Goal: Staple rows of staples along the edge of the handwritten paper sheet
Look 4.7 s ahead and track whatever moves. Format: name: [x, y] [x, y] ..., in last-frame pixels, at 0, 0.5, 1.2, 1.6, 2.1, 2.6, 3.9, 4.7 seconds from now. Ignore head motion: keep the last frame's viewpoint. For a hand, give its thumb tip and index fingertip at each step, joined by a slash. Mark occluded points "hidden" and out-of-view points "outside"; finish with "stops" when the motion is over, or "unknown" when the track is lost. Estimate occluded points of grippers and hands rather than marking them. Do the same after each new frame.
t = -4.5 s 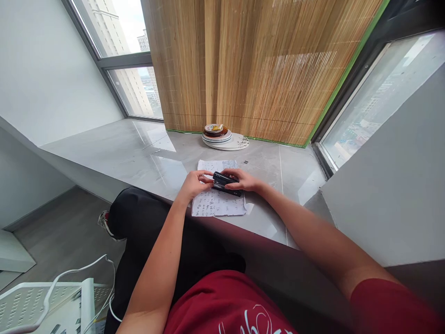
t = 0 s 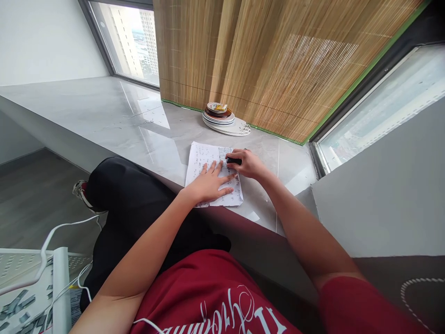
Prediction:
black stapler with orange button: [237, 162] [238, 162] [236, 163] [239, 163] [255, 150] [229, 157] [204, 151] hidden
handwritten paper sheet: [213, 174] [214, 174] [215, 174] [214, 176] [215, 175] [216, 177] [187, 171] [218, 175]
right hand: [228, 164]/[224, 161] [227, 162]/[224, 162] [226, 162]/[226, 168] [229, 164]/[226, 162] [248, 150]/[251, 146] [225, 158]/[227, 153] [196, 144]/[195, 137] unknown

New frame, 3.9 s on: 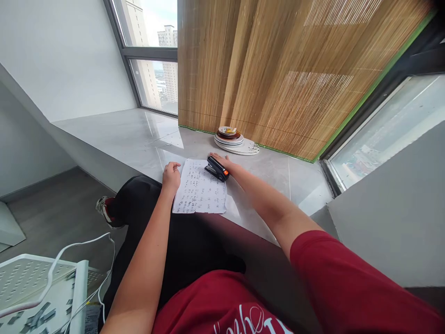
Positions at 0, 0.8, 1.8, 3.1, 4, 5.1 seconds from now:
black stapler with orange button: [217, 169] hidden [236, 176] [232, 171] [239, 175] [249, 176]
handwritten paper sheet: [201, 187] [231, 192] [240, 189] stops
left hand: [174, 171]/[180, 166] [223, 185]/[225, 179] [220, 185]/[216, 173] [208, 169]/[206, 164] [227, 174]/[225, 176] [206, 155]/[207, 158]

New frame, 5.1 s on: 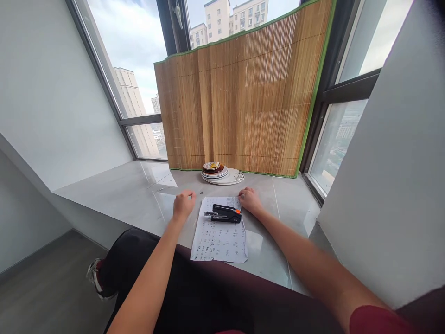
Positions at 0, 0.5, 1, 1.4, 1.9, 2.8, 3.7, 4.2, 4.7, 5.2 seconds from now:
black stapler with orange button: [226, 214] [226, 214] [226, 214] [226, 214] [217, 211] [217, 212] [217, 212] [217, 211] [219, 210] [214, 217]
left hand: [194, 195]/[196, 197] [196, 198]/[200, 197] [186, 204]/[191, 204] [193, 207]/[200, 203] [200, 210]/[204, 208] [203, 215]/[204, 213] [201, 210]/[203, 209] [204, 213]/[206, 213] [200, 217]/[205, 216] [203, 221]/[203, 213]
right hand: [240, 197]/[238, 197] [226, 208]/[224, 210] [225, 206]/[222, 209] [226, 198]/[221, 203] [220, 213]/[211, 205] [221, 214]/[212, 205] [220, 214]/[212, 205] [220, 213]/[212, 205] [222, 210]/[214, 203] [214, 220]/[207, 211]

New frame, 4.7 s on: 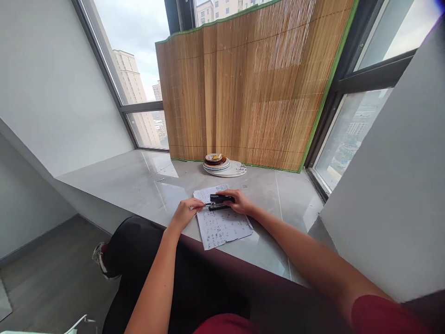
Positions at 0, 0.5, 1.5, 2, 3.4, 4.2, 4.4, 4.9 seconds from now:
black stapler with orange button: [221, 201] [216, 207] [236, 200] [230, 204] [218, 209] [217, 210] [216, 209] [223, 207]
handwritten paper sheet: [220, 216] [220, 216] [206, 218] [204, 221] [203, 223] stops
left hand: [201, 207]/[206, 207] [204, 211]/[204, 203] [212, 217]/[224, 210] [213, 220]/[228, 212] [218, 221]/[233, 211] stops
right hand: [224, 202]/[216, 194] [216, 210]/[209, 202] [239, 200]/[233, 193] [235, 201]/[229, 195] [231, 202]/[220, 199] [231, 202]/[220, 200] [230, 203]/[220, 201] [234, 208]/[224, 198]

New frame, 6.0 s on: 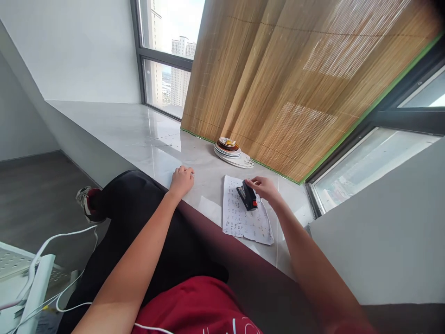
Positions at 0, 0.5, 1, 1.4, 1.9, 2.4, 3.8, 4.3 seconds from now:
black stapler with orange button: [248, 196] [221, 181] [221, 181] [227, 184] [229, 185] [252, 180] [243, 184] [244, 184]
handwritten paper sheet: [245, 211] [221, 195] [221, 195] [223, 199] stops
left hand: [189, 176]/[193, 174] [187, 170]/[192, 171] [183, 166]/[186, 170] [211, 186]/[216, 183] [210, 187]/[215, 183] [211, 190]/[212, 186] [212, 191]/[209, 184] [211, 190]/[207, 180]
right hand: [244, 179]/[249, 183] [219, 175]/[219, 169] [212, 172]/[214, 162] [224, 176]/[224, 170] [231, 190]/[226, 183] [228, 187]/[227, 181] [240, 181]/[246, 189] [240, 180]/[245, 190]

